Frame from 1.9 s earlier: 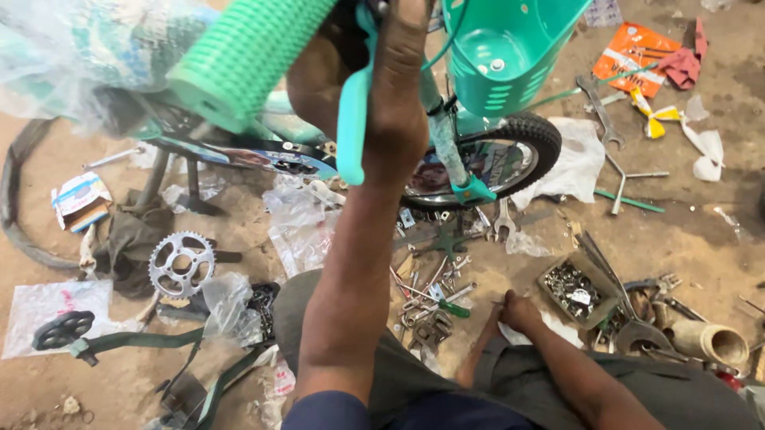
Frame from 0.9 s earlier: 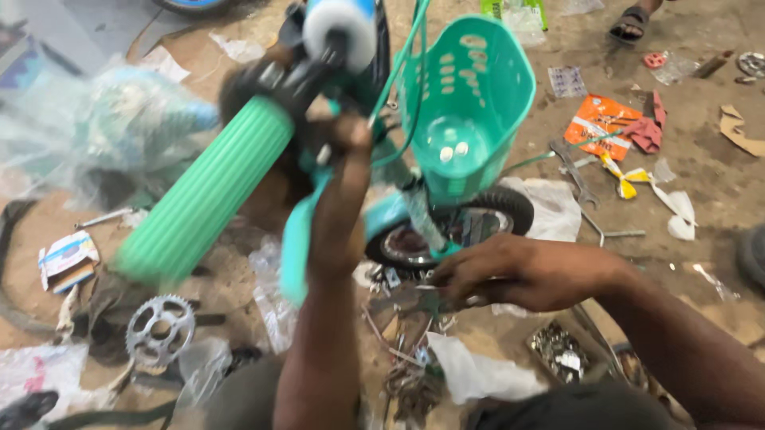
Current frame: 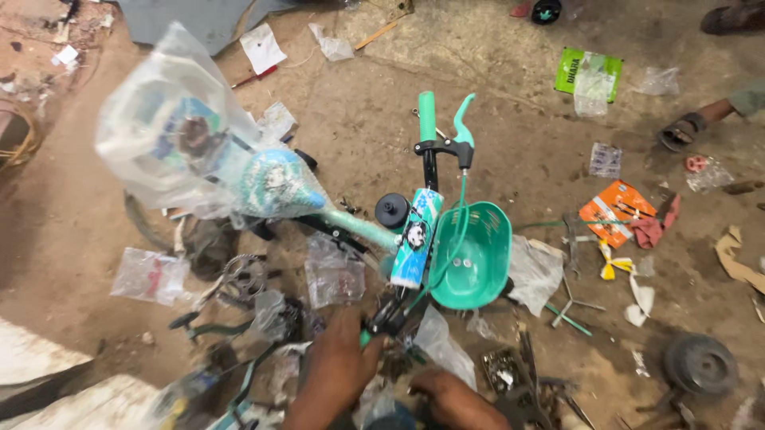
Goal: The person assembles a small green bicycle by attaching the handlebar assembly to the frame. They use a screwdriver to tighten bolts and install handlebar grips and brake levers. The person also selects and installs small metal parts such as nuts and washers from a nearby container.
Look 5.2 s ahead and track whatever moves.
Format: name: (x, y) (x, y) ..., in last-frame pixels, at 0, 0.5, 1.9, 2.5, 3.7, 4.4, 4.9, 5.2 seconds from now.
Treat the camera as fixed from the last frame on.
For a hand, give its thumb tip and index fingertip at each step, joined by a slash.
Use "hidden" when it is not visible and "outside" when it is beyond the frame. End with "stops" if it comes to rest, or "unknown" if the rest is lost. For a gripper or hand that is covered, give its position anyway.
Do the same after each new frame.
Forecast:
small green bicycle: (359, 229) (333, 225) (324, 218) (324, 220) (317, 231) (304, 228) (300, 235) (298, 234)
red Y-shaped hex wrench: (404, 349) (379, 328) (360, 323) (372, 316) (348, 327) (361, 313) (369, 302) (380, 311)
left hand: (381, 345)/(361, 319) (359, 308)/(341, 296) (357, 306)/(345, 293) (351, 302)/(337, 289) (355, 308)/(339, 294) (357, 298)/(343, 283) stops
right hand: (426, 394)/(414, 385) (390, 336)/(390, 320) (379, 352)/(359, 342) (384, 314)/(376, 306) (352, 337)/(356, 328) (370, 319)/(371, 307) (369, 310)/(368, 294) (391, 297)/(369, 319)

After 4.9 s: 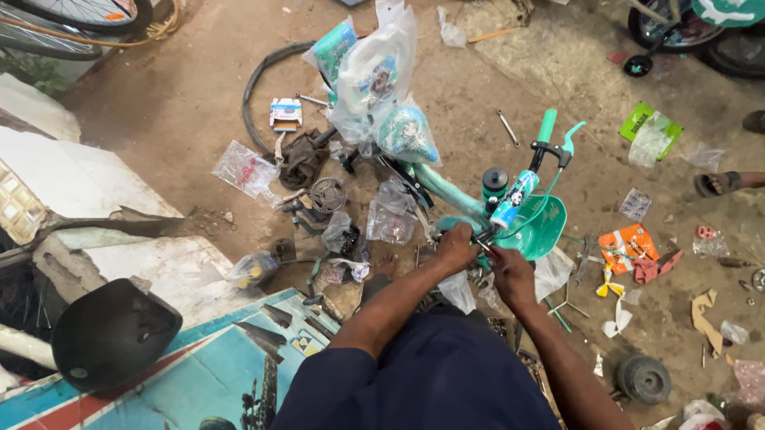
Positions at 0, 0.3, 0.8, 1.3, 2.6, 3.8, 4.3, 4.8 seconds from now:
small green bicycle: (448, 193) (448, 192) (448, 193) (452, 198) (464, 189) stops
red Y-shaped hex wrench: (491, 252) (495, 261) stops
right hand: (490, 257)/(491, 247) (509, 254)/(483, 264) (499, 284)/(505, 270) (506, 267)/(492, 277) (500, 267)/(505, 255) (511, 264)/(506, 272) (510, 288)/(507, 284) (505, 291)/(498, 288)

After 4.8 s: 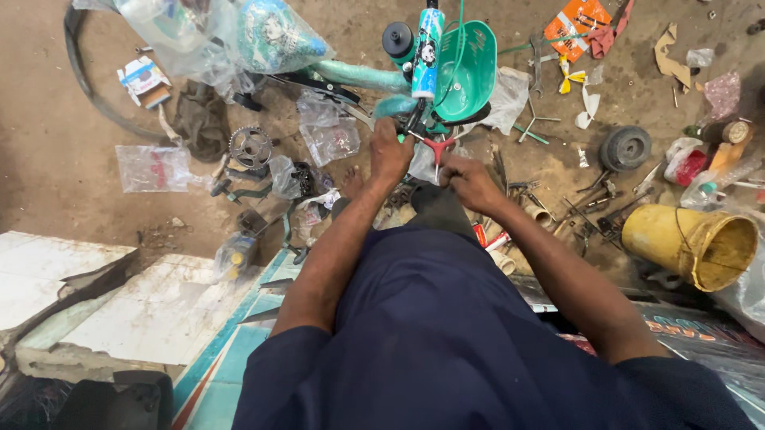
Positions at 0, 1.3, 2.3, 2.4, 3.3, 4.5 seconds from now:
right hand: (457, 170)/(449, 172) (439, 146)/(437, 139) (457, 131)/(441, 152) (460, 133)/(447, 139) (451, 158)/(446, 150) (451, 144)/(440, 161)

